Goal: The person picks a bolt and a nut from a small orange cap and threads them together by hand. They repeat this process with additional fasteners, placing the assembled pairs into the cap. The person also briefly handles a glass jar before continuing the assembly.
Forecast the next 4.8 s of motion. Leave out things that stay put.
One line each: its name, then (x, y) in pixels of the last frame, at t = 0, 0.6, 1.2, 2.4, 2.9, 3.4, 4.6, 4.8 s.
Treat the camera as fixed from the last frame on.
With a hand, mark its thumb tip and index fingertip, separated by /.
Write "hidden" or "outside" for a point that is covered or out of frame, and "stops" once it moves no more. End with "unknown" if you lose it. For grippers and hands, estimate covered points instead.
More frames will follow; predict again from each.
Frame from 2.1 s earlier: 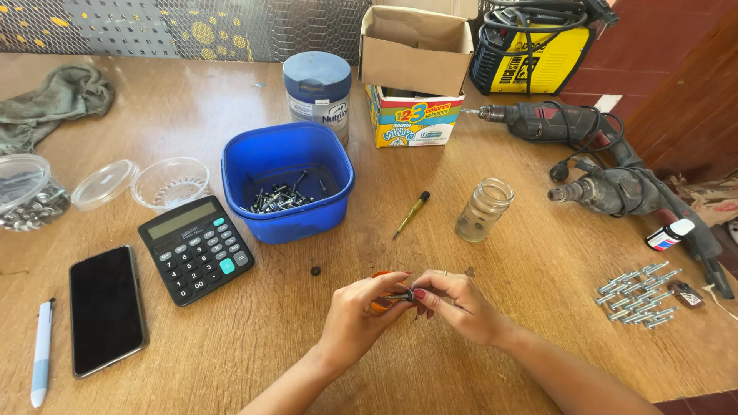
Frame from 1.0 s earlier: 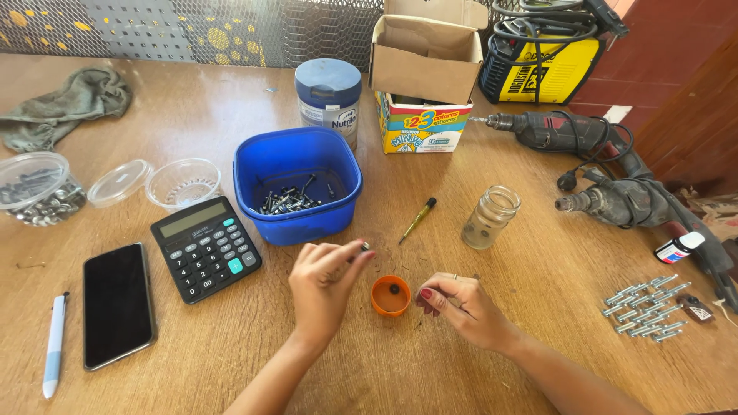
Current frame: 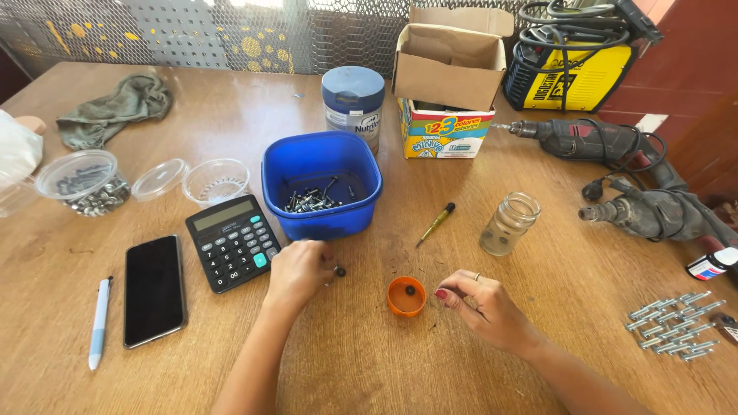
silver bolt fitted with a black washer: (323, 225) (324, 205) hidden hidden hidden hidden hidden hidden
silver hex-head bolt: hidden hidden hidden hidden (541, 253) (466, 258) (455, 275) (448, 273)
black rubber washer: (409, 289) (409, 289) (409, 289) (409, 289) (409, 289) (409, 289) (409, 272) (400, 267)
left hand: (329, 273)/(326, 264) (314, 211)/(316, 204) (307, 191)/(306, 178) (390, 292)/(390, 283) (406, 297)/(402, 291) (415, 286)/(411, 280) (408, 275)/(414, 267) (407, 277)/(402, 261)
right hand: (442, 297)/(439, 296) (441, 295)/(439, 292) (448, 298)/(450, 295) (637, 324)/(639, 321) (536, 261)/(537, 245) (465, 263)/(465, 243) (447, 283)/(443, 269) (449, 284)/(443, 272)

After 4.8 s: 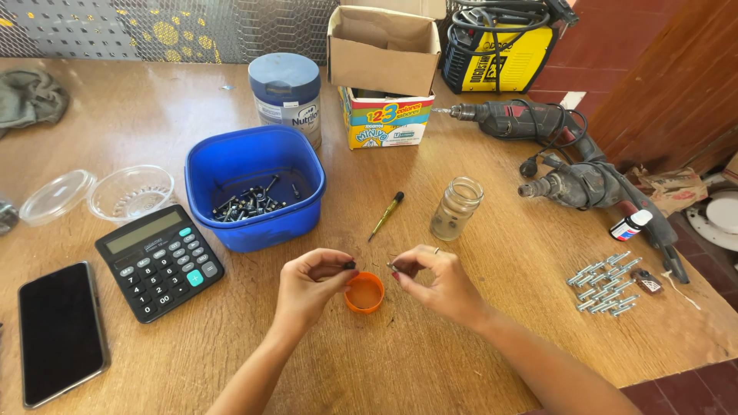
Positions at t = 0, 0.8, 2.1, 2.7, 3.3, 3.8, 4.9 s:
silver hex-head bolt: (397, 266) (386, 276) (385, 278) (384, 278) (384, 279) stops
black rubber washer: (349, 265) (381, 295) (373, 277) (372, 277) (373, 279) (370, 278) (377, 283)
left hand: (357, 275)/(351, 259) (387, 305)/(389, 292) (372, 289)/(372, 271) (372, 290)/(373, 274) (372, 291)/(374, 275) (370, 288)/(372, 273) (376, 290)/(376, 277)
right hand: (399, 277)/(391, 265) (390, 281)/(384, 273) (394, 288)/(399, 267) (395, 287)/(394, 269) (400, 283)/(388, 274) (394, 285)/(388, 271) (395, 277)/(391, 292)

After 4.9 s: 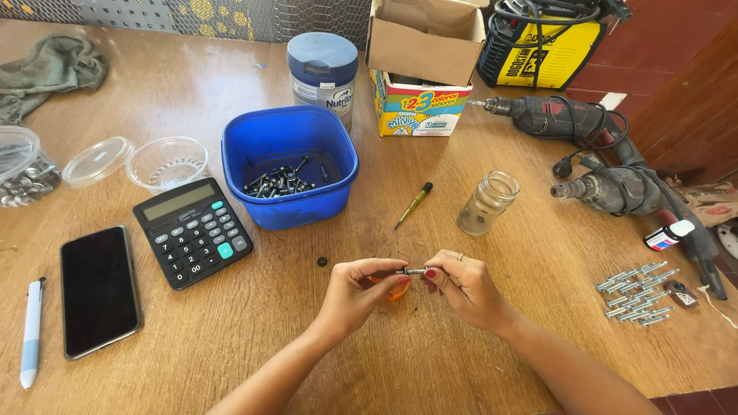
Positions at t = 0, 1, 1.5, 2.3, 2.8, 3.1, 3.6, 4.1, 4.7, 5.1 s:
right hand: (429, 267)/(423, 281) (428, 267)/(424, 284) (421, 275)/(423, 264) (420, 275)/(422, 259) (424, 270)/(420, 278) (431, 265)/(421, 280) (419, 274)/(421, 266) (430, 268)/(422, 283) (421, 274)/(420, 266) (431, 274)/(427, 287)

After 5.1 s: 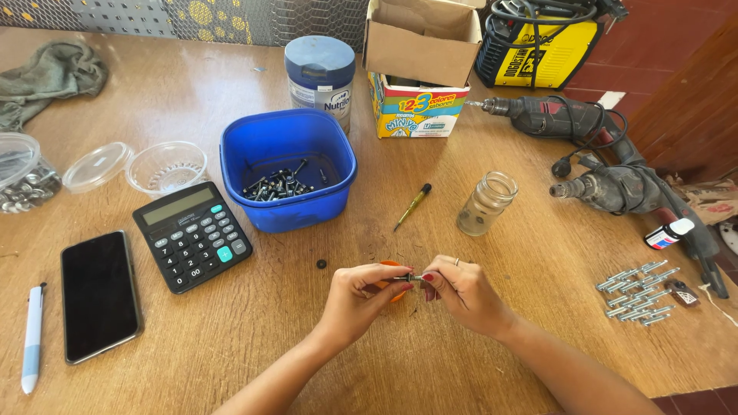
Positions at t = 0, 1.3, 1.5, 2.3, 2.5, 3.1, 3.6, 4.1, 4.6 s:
right hand: (429, 276)/(426, 288) (417, 286)/(420, 265) (420, 282)/(420, 269) (421, 283)/(418, 268) (423, 281)/(417, 271) (424, 283)/(419, 274) (423, 284)/(417, 274) (424, 282)/(415, 283) (425, 281)/(425, 305)

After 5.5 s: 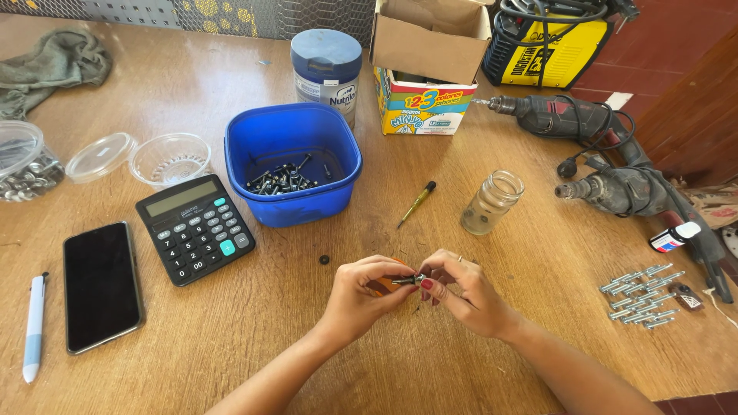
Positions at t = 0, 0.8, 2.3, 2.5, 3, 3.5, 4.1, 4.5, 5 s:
left hand: (416, 290)/(415, 277) (410, 286)/(411, 268) (421, 286)/(419, 261) (417, 282)/(416, 260) (418, 282)/(417, 260) (421, 284)/(420, 262) stops
right hand: (425, 285)/(417, 278) (429, 271)/(416, 282) (416, 298)/(411, 290) (419, 290)/(406, 290) (419, 295)/(413, 289) (421, 292)/(415, 291) (421, 294)/(413, 293) (419, 298)/(414, 292) (418, 304)/(421, 295)

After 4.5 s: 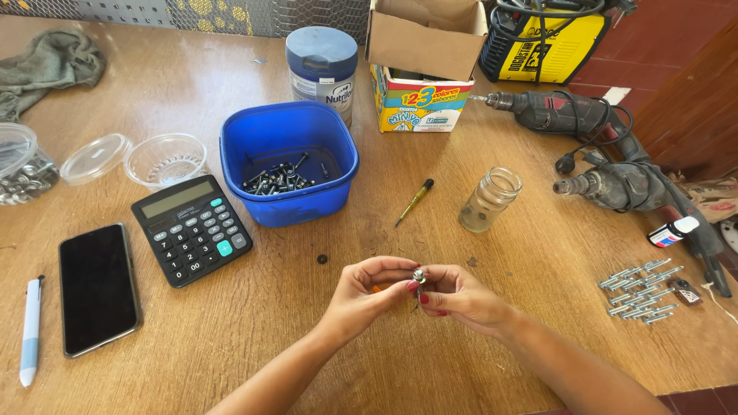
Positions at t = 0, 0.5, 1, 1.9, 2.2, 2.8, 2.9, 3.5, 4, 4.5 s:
silver hex-head bolt: (419, 280) (421, 284) (412, 275) (330, 209) hidden hidden hidden hidden hidden hidden
black rubber washer: (419, 279) (421, 282) (412, 272) (334, 208) hidden hidden hidden hidden hidden hidden
black rubber washer: (322, 259) (322, 259) (322, 259) (322, 259) (322, 259) (322, 259) (322, 259) (325, 249) (355, 254) (390, 260)
left hand: (420, 286)/(419, 264) (419, 288)/(420, 265) (413, 277)/(411, 255) (336, 221)/(331, 195) (311, 209)/(284, 163) (328, 256)/(327, 240) (323, 273)/(314, 252) (325, 261)/(315, 251) (362, 273)/(374, 248) (373, 277)/(384, 261)
right hand: (416, 297)/(412, 291) (415, 303)/(419, 294) (417, 292)/(411, 291) (406, 294)/(401, 289) (404, 296)/(399, 291) (433, 257)/(430, 247) (429, 263)/(426, 254) (428, 277)/(423, 268) (605, 263)/(614, 251) (608, 279)/(612, 275)

